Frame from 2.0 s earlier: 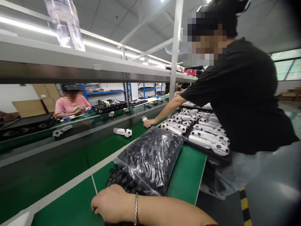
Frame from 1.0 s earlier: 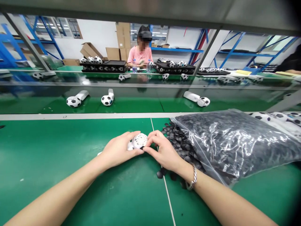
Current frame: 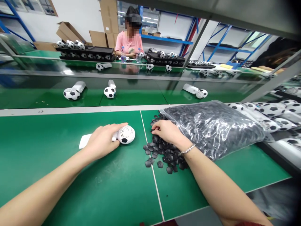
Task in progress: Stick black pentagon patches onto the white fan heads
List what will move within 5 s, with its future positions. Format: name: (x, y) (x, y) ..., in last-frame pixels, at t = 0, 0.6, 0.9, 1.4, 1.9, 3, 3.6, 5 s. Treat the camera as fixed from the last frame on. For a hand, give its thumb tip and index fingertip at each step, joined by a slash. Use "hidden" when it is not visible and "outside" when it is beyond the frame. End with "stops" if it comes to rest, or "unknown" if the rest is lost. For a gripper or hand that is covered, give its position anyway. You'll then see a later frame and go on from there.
white handheld soccer-ball fan: (114, 137) (115, 137) (115, 137) (115, 137) (115, 136) (123, 135) (125, 134) (130, 135)
black pentagon patch: (124, 140) (122, 143) (121, 144) (121, 144) (119, 145) hidden hidden hidden
black pentagon patch: (153, 130) (145, 129) (135, 141) (132, 143) (131, 145) hidden hidden hidden
black pentagon patch: hidden hidden hidden hidden hidden (137, 143) (130, 148) hidden
left hand: (115, 138)/(127, 124) (115, 138)/(130, 127) (126, 149)/(131, 128) (133, 144)/(131, 129) (129, 147)/(131, 130) (124, 155)/(135, 136) (130, 152)/(136, 140) (121, 150)/(131, 136)
right hand: (154, 131)/(153, 131) (148, 130)/(143, 129) (136, 142)/(135, 142) (133, 142)/(136, 141) (141, 143)/(145, 142) (138, 144)/(137, 146) (131, 149)/(131, 148) (151, 145)/(149, 148)

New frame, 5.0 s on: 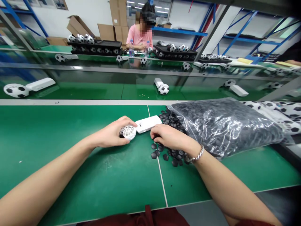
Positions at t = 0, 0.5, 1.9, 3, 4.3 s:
white handheld soccer-ball fan: (138, 127) (138, 128) (139, 129) (131, 120) (131, 120)
black pentagon patch: (153, 138) (139, 134) (135, 138) hidden hidden
left hand: (128, 140)/(138, 128) (127, 139)/(139, 128) (135, 140)/(140, 131) (114, 110)/(124, 115) (114, 110)/(125, 114)
right hand: (157, 139)/(155, 141) (142, 135)/(139, 135) (137, 136)/(139, 137) (148, 125)/(145, 115) (147, 125)/(144, 117)

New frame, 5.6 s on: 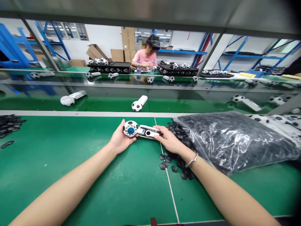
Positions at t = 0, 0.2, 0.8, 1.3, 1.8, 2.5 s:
white handheld soccer-ball fan: (141, 131) (140, 131) (139, 131) (139, 131) (140, 130) (144, 111)
left hand: (125, 121)/(135, 125) (125, 121)/(135, 125) (125, 121)/(135, 125) (125, 121)/(135, 125) (129, 123)/(133, 124) (132, 124)/(135, 123)
right hand: (155, 135)/(152, 128) (155, 135)/(152, 128) (155, 135)/(152, 128) (155, 135)/(152, 128) (153, 141)/(152, 127) (148, 119)/(151, 118)

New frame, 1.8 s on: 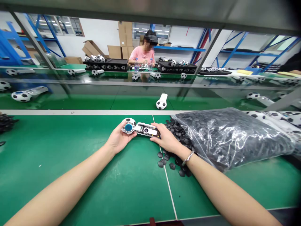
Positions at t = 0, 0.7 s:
white handheld soccer-ball fan: (138, 128) (142, 108)
right hand: (152, 139)/(150, 124) (146, 117)/(150, 116)

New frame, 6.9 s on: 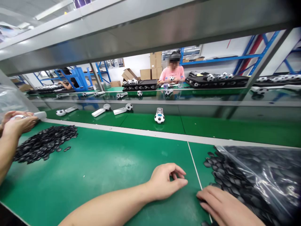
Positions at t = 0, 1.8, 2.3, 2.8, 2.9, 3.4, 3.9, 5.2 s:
white handheld soccer-ball fan: (102, 110) (102, 110) (124, 109) (135, 112) (141, 122) (178, 189) (179, 190) (184, 189)
black pentagon patch: hidden hidden hidden (196, 196) (197, 195) (194, 192) (186, 199) (186, 196)
left hand: (186, 182)/(185, 175) (159, 140)/(157, 133) (124, 113)/(117, 110) (133, 121)/(129, 119) (135, 127)/(132, 123) (169, 199)/(172, 173) (185, 200)/(185, 169) (187, 199)/(187, 172)

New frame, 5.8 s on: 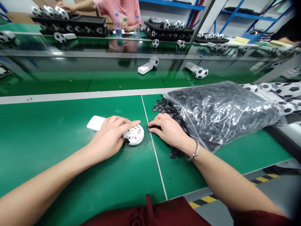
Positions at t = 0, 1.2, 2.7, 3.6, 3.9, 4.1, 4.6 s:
white handheld soccer-ball fan: (120, 131) (117, 128) (126, 126) (124, 127) (123, 126) (126, 125) (130, 129)
black pentagon patch: (149, 128) (135, 142) (124, 145) (124, 145) (125, 146) hidden hidden
left hand: (120, 134)/(139, 123) (136, 144)/(138, 123) (137, 151)/(142, 129) (138, 148)/(139, 126) (138, 146)/(139, 128) (135, 145)/(139, 129) (136, 152)/(141, 135)
right hand: (150, 129)/(149, 128) (138, 142)/(138, 131) (141, 146)/(135, 147) (136, 144)/(139, 130) (136, 143)/(139, 131) (136, 138)/(140, 130) (156, 116)/(153, 116)

